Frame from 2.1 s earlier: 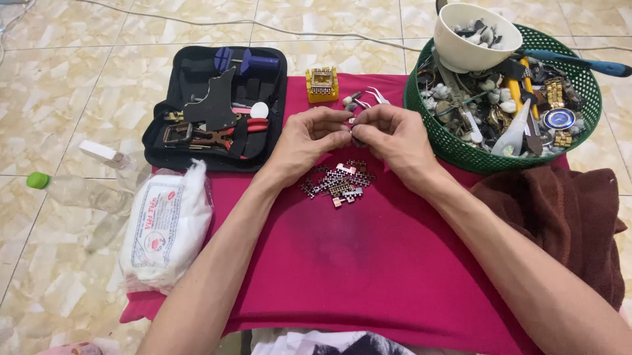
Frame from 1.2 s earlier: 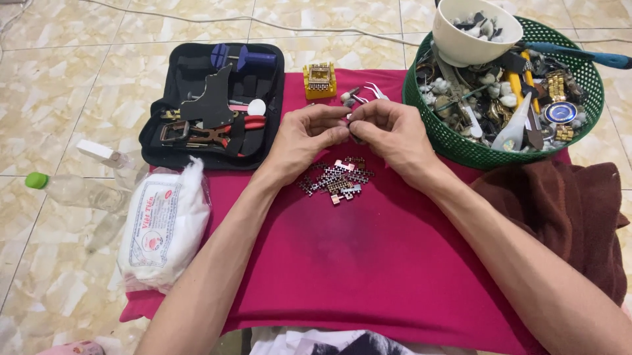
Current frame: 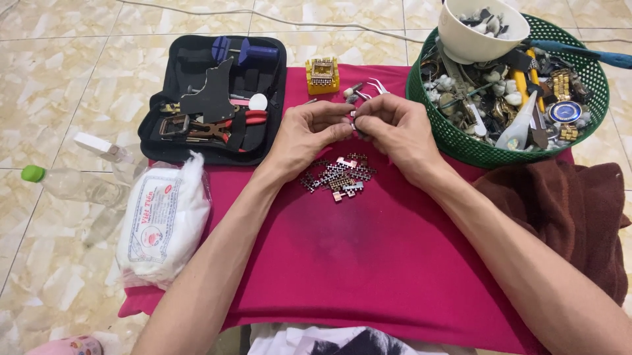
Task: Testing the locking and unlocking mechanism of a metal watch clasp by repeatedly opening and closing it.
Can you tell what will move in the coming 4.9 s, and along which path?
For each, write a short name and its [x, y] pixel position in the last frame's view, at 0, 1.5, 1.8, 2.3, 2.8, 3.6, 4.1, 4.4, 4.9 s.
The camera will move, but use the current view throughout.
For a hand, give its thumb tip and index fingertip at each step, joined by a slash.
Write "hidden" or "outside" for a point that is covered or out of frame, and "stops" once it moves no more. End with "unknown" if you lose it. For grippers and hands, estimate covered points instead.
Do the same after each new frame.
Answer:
small dark gray polishing pad: [359, 132] [359, 130] [358, 134] [366, 121] [357, 131] stops
right hand: [362, 124]/[356, 115] [358, 120]/[355, 109] [356, 125]/[353, 114] [367, 113]/[366, 104] [356, 121]/[354, 110] stops

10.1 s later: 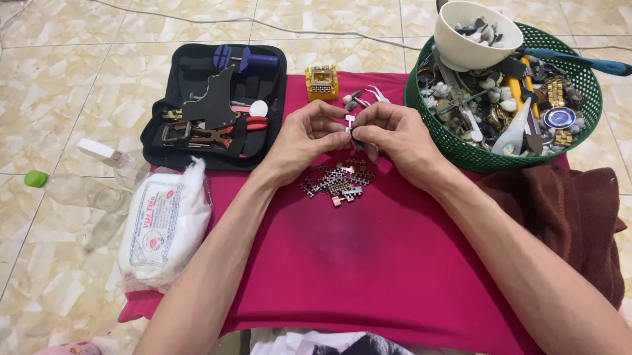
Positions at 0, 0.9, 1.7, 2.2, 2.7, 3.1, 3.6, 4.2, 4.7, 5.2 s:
right hand: [357, 135]/[354, 126] [356, 133]/[354, 123] [358, 133]/[355, 125] [359, 131]/[358, 120] [360, 131]/[359, 120] [362, 129]/[360, 118] [360, 134]/[358, 123] [362, 126]/[360, 115] stops

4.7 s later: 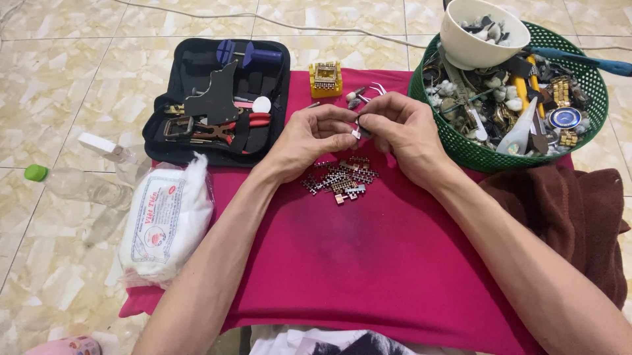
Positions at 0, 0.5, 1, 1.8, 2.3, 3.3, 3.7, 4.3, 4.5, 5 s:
small dark gray polishing pad: [364, 132] [366, 131] [365, 136] [367, 130] [366, 132] [357, 149] [356, 146] [359, 141] stops
left hand: [354, 142]/[356, 115] [354, 139]/[357, 115] [355, 141]/[357, 113] [351, 139]/[355, 115] [352, 138]/[355, 115] [339, 113]/[350, 101] [350, 131]/[352, 105] [353, 133]/[354, 109] stops
right hand: [366, 123]/[364, 112] [368, 121]/[368, 110] [363, 124]/[363, 116] [368, 120]/[367, 112] [366, 121]/[366, 113] [356, 138]/[355, 131] [355, 136]/[353, 129] [359, 131]/[359, 122] stops

